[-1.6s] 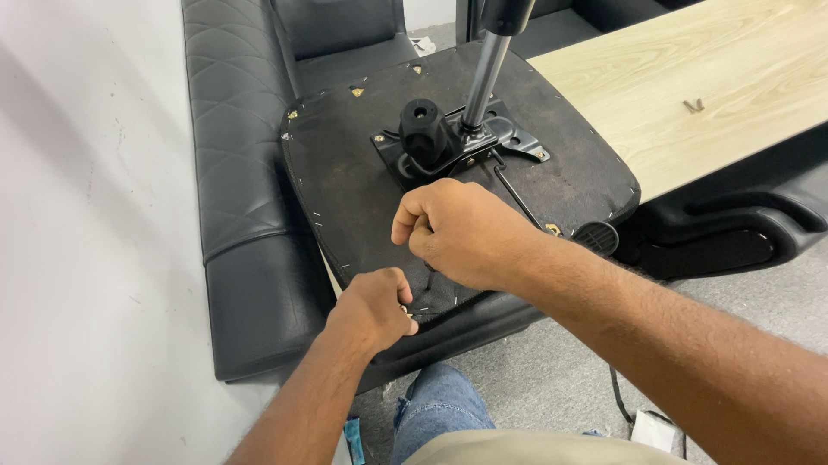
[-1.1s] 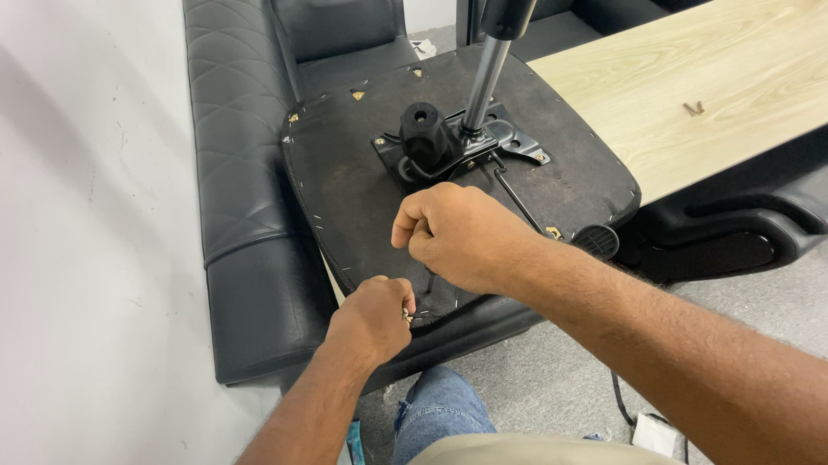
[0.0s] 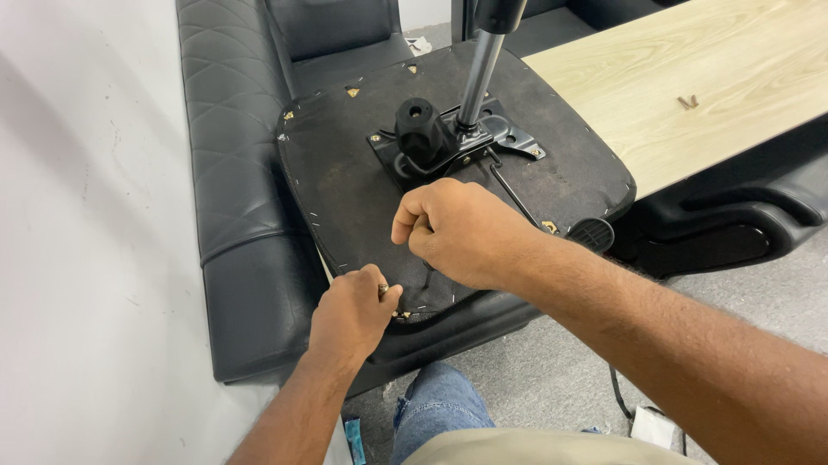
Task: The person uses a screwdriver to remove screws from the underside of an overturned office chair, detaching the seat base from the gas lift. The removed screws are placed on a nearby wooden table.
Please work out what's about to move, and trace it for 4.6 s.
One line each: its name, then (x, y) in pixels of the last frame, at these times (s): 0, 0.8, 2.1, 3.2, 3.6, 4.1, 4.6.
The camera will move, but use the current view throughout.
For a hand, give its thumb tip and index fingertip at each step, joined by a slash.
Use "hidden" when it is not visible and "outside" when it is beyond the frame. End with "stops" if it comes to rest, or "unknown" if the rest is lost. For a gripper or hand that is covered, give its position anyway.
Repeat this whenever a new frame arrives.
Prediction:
red and black handled screwdriver: (427, 273) (452, 241) (577, 308) (719, 149) (681, 200) (668, 201) (617, 220)
small metal screw: (383, 289) (404, 286) (534, 299) (667, 102) stops
left hand: (399, 288)/(379, 296) (411, 291)/(413, 276) (528, 293)/(520, 288) (624, 427)/(620, 431) (621, 435)/(615, 441) (610, 434)/(602, 437) (579, 447)/(572, 448)
right hand: (419, 238)/(407, 242) (433, 251)/(423, 254) (541, 288)/(539, 311) (712, 130)/(704, 135) (664, 194)/(653, 190) (651, 202)/(631, 202) (600, 226)/(585, 227)

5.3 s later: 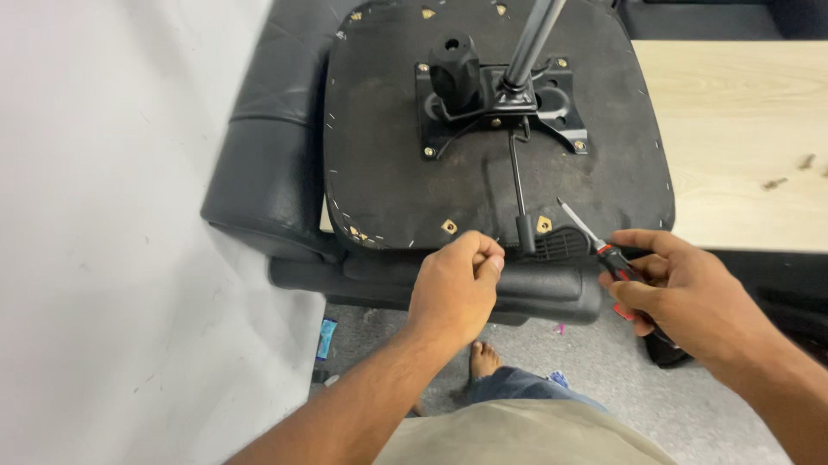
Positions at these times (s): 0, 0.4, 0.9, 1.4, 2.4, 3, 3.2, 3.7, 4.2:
red and black handled screwdriver: (616, 264) (523, 192) (493, 117) (445, 49) (459, 106) (457, 106) (453, 105) (438, 102) (467, 112)
small metal screw: (428, 152) (428, 152) (428, 152) (428, 152) (428, 152) (428, 152) (428, 152) (416, 138) (423, 147)
left hand: (495, 262)/(494, 266) (413, 213)/(405, 193) (425, 228)/(418, 177) (418, 228)/(415, 173) (408, 206)/(422, 149) (406, 206)/(420, 151) (406, 204)/(420, 150) (407, 201)/(421, 148) (416, 175)/(420, 150)
right hand: (614, 294)/(625, 252) (524, 207)/(519, 167) (495, 117)/(499, 104) (471, 19)/(490, 22) (461, 99)/(476, 107) (457, 88)/(483, 112) (452, 100)/(499, 117) (466, 91)/(467, 97) (489, 114)/(467, 116)

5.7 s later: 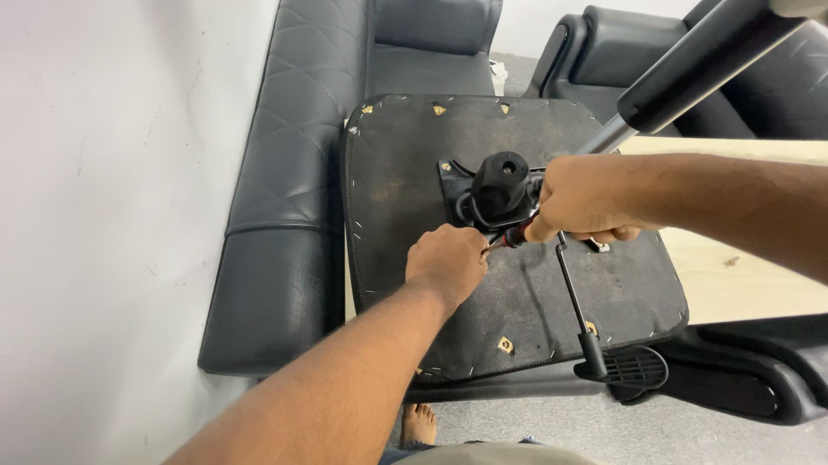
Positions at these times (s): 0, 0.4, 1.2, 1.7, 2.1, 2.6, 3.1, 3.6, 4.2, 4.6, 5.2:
red and black handled screwdriver: (516, 235) (530, 228) (524, 225) (518, 241) (511, 237) (523, 232) (524, 227) (515, 214) (520, 221) (516, 218) (517, 215)
left hand: (480, 254)/(479, 253) (461, 266)/(491, 241) (465, 251)/(478, 241) (458, 265)/(466, 255) (452, 270)/(457, 261) (469, 264)/(463, 257) (465, 253)/(467, 253) (461, 258)/(460, 256) (461, 253)/(463, 246) (464, 252)/(462, 249) (464, 260)/(463, 251)
right hand: (536, 242)/(563, 242) (553, 243)/(549, 229) (548, 243)/(538, 214) (529, 240)/(539, 243) (519, 244)/(523, 219) (523, 207)/(535, 214) (527, 202)/(538, 200) (526, 196)/(517, 178) (519, 192)/(530, 186) (533, 194)/(525, 178) (523, 201)/(524, 179)

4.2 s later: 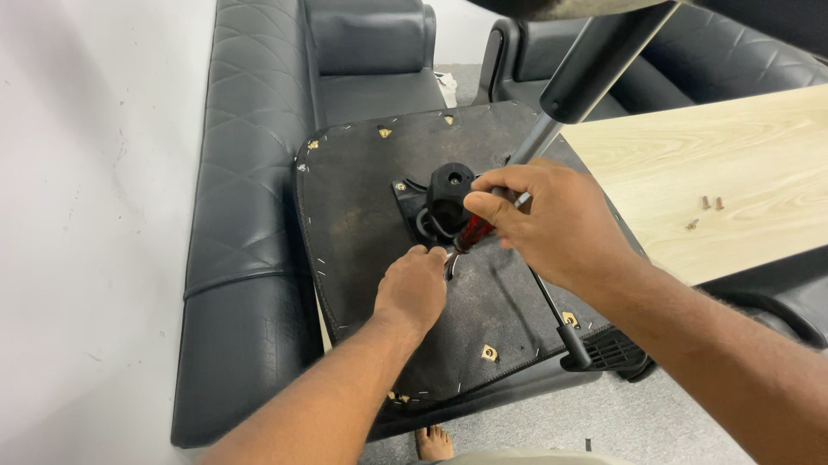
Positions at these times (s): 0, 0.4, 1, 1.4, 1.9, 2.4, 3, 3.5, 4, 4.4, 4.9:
red and black handled screwdriver: (475, 230) (472, 227) (471, 224) (467, 229) (469, 226) (466, 228) (470, 227) (466, 216) (457, 224) (460, 215) (453, 218)
left hand: (435, 268)/(437, 261) (438, 267)/(436, 264) (441, 274)/(438, 265) (443, 275)/(434, 262) (433, 281)/(440, 263) (428, 279)/(422, 276) (438, 272)/(421, 263) (438, 275)/(429, 267) (432, 277)/(409, 276) (422, 274)/(420, 267) (428, 277)/(415, 271)
right hand: (464, 204)/(476, 193) (480, 201)/(471, 187) (472, 211)/(469, 188) (472, 198)/(459, 185) (491, 216)/(472, 194) (470, 213)/(484, 181) (464, 212)/(478, 173) (474, 199)/(472, 172) (452, 196)/(466, 178) (474, 189)/(463, 169) (454, 188)/(452, 182)

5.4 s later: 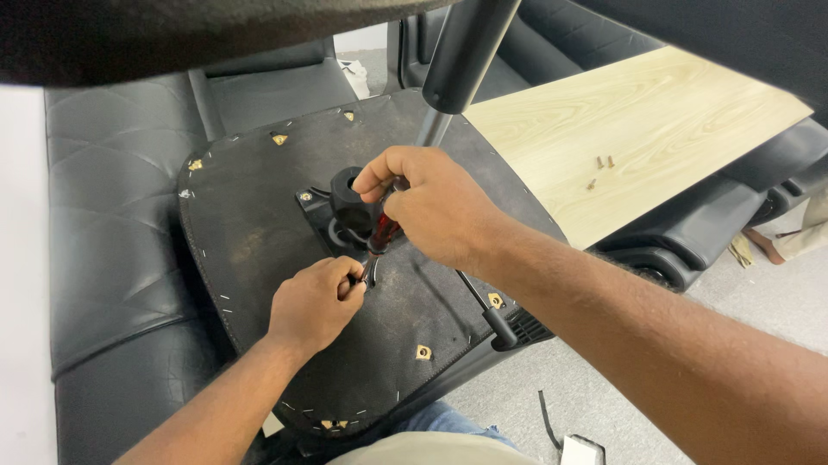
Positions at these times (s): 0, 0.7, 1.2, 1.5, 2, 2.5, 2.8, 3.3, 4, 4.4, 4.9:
red and black handled screwdriver: (383, 232) (380, 249) (381, 234) (379, 231) (382, 231) (382, 246) (382, 252) (387, 251) (385, 242) (430, 267) (437, 270)
left hand: (362, 287)/(357, 282) (374, 282)/(355, 274) (382, 280)/(361, 280) (378, 286)/(365, 276) (368, 285)/(354, 285) (366, 288)/(354, 284) (366, 280)/(347, 282) (358, 287)/(354, 278) stops
right hand: (386, 196)/(363, 190) (385, 207)/(365, 199) (359, 204)/(379, 211) (396, 215)/(369, 210) (368, 201)/(374, 203) (388, 224)/(372, 212) (383, 234)/(378, 232) (392, 238)/(385, 223) (389, 209)/(382, 203) (428, 233)/(427, 242) (442, 261)/(458, 272)

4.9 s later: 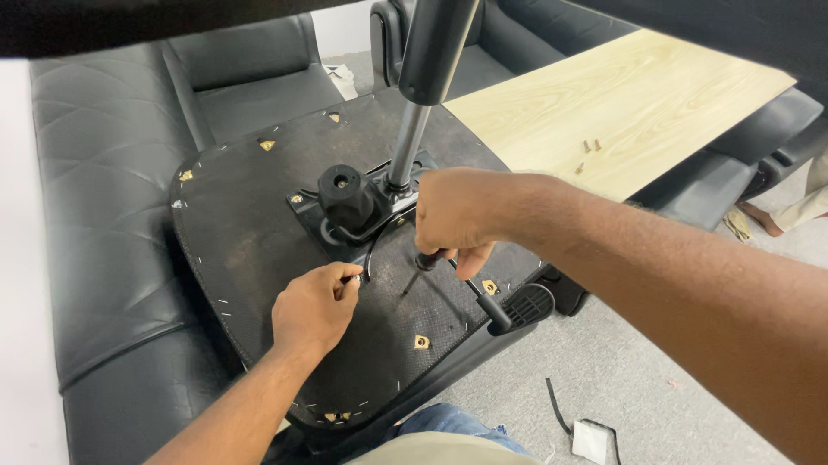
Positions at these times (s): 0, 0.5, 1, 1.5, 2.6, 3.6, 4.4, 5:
left hand: (357, 281)/(357, 272) (359, 277)/(358, 269) (354, 275)/(355, 268) (350, 276)/(350, 268) (355, 277)/(351, 287) (368, 276)/(351, 286) (362, 274)/(343, 286) (361, 278)/(362, 271)
right hand: (433, 249)/(449, 259) (430, 245)/(430, 255) (428, 244)/(423, 248) (429, 242)/(427, 252) (423, 240)/(420, 245) stops

